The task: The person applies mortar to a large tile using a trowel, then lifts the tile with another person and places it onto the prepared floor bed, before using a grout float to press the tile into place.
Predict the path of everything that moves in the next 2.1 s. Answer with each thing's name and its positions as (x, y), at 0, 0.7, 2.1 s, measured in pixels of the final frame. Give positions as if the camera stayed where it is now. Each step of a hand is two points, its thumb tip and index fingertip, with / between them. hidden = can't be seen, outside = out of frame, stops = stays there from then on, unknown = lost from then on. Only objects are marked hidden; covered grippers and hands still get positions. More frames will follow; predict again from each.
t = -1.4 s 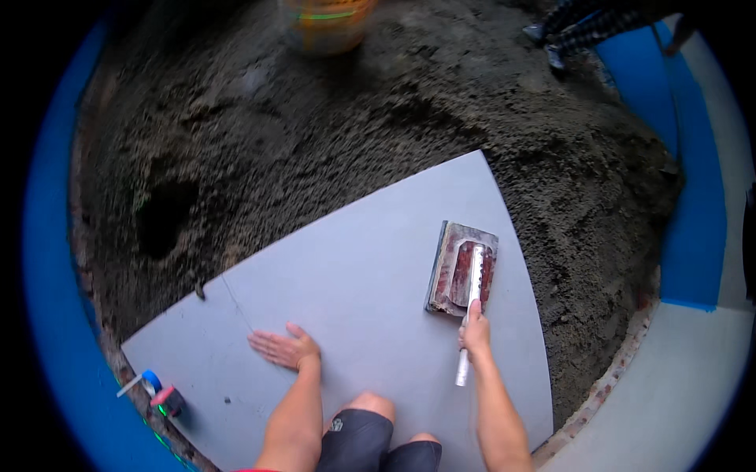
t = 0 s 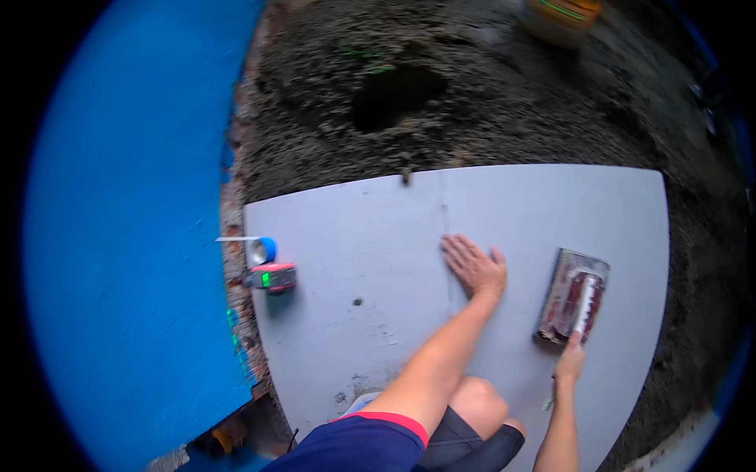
blue round-based height gauge with metal ruler: (259, 249) (262, 236) (647, 203)
left hand: (494, 248)/(458, 235) (285, 232)/(277, 235) (531, 224)/(536, 198)

